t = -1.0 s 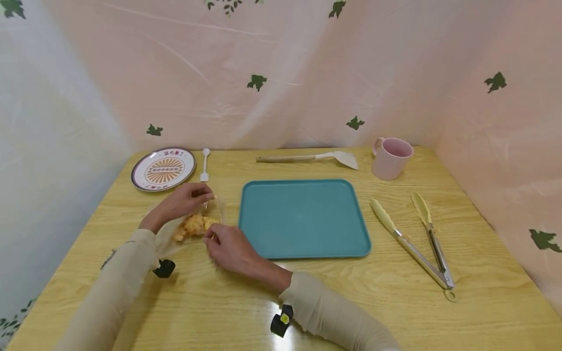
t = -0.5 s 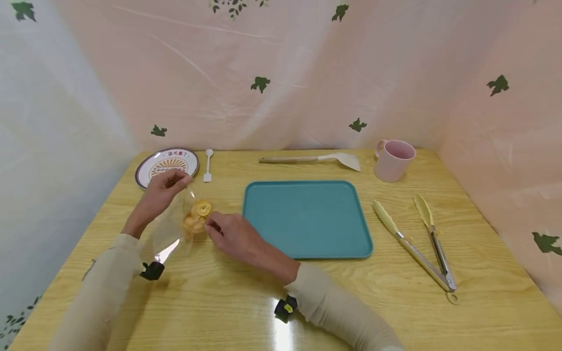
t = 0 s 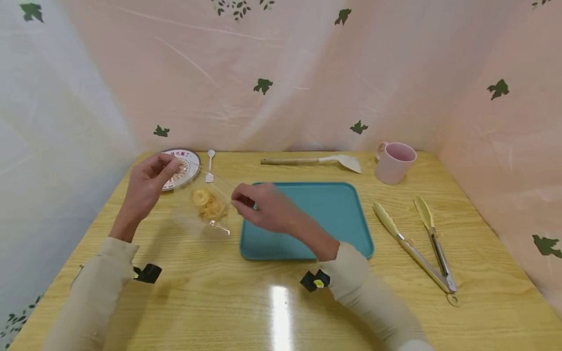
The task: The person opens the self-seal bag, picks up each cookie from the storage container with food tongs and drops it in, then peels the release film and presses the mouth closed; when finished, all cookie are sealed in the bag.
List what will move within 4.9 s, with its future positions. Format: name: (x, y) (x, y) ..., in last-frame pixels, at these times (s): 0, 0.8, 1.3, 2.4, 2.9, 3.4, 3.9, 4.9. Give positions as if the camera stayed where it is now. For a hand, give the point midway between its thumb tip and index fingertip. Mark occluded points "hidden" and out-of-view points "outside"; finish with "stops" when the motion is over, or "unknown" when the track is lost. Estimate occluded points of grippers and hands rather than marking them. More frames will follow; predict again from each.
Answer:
clear self-seal bag with cookies: (204, 207) (270, 194) (278, 196) (267, 200) (270, 205) (269, 207) stops
left hand: (181, 165) (224, 161) (239, 161) (254, 164) (266, 170) (267, 171) (269, 173) (272, 177)
right hand: (234, 204) (305, 170) (320, 167) (299, 176) (274, 167) (271, 168) (274, 168) (277, 170)

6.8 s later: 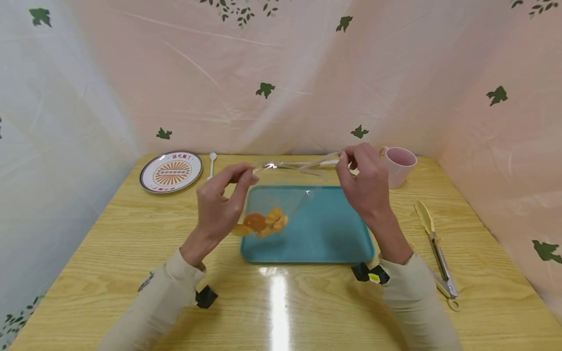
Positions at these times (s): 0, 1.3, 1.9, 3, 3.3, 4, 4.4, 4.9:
thin clear release film strip: (318, 164) (339, 164) (343, 165) (368, 188) (363, 193) (344, 226) stops
left hand: (255, 172) (245, 169) stops
right hand: (344, 156) (384, 154) (387, 156) (395, 156) (379, 170) (349, 202) (347, 205) (345, 206)

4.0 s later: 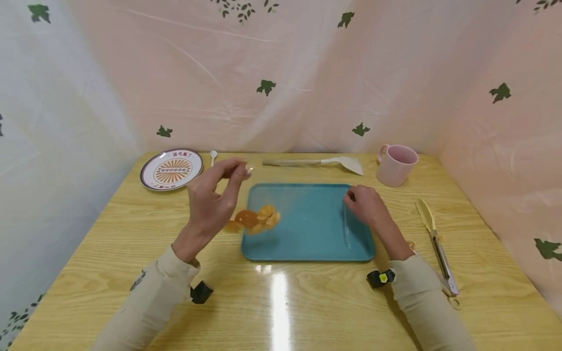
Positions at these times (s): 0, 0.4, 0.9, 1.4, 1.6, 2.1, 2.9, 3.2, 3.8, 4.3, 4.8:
clear self-seal bag with cookies: (265, 200) (264, 200) (265, 201) (265, 201) (264, 201) (265, 203) (271, 204) (277, 203) (286, 206) stops
right hand: (351, 200) (348, 203) (346, 204) (345, 203) (344, 206) (344, 205) (310, 192) (320, 190) (331, 176) (338, 175) (342, 181)

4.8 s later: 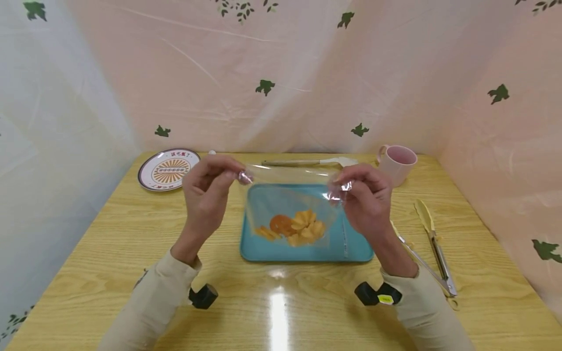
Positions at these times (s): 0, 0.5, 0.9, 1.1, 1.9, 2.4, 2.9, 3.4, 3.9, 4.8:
clear self-seal bag with cookies: (290, 207) (286, 201) (282, 197) (283, 196) (281, 198) (264, 203) (273, 216) (277, 213) (279, 209) (281, 208)
left hand: (237, 169) (245, 165) (246, 158) (249, 165) (256, 169) (255, 174) (275, 183) (271, 183) (264, 180) (256, 175)
right hand: (343, 182) (336, 181) (325, 173) (325, 178) (331, 178) (294, 188) (281, 195) (292, 200) (306, 204) (326, 203)

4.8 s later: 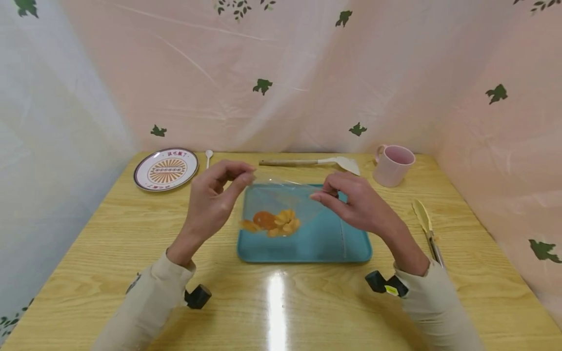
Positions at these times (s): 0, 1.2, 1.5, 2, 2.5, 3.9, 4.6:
clear self-seal bag with cookies: (278, 209) (279, 208) (276, 205) (251, 205) (227, 209) (197, 234) (204, 223)
left hand: (252, 176) (246, 173) (240, 172) (214, 177) (187, 182) (155, 206) (177, 182)
right hand: (323, 203) (325, 204) (319, 199) (294, 198) (270, 204) (235, 222) (238, 197)

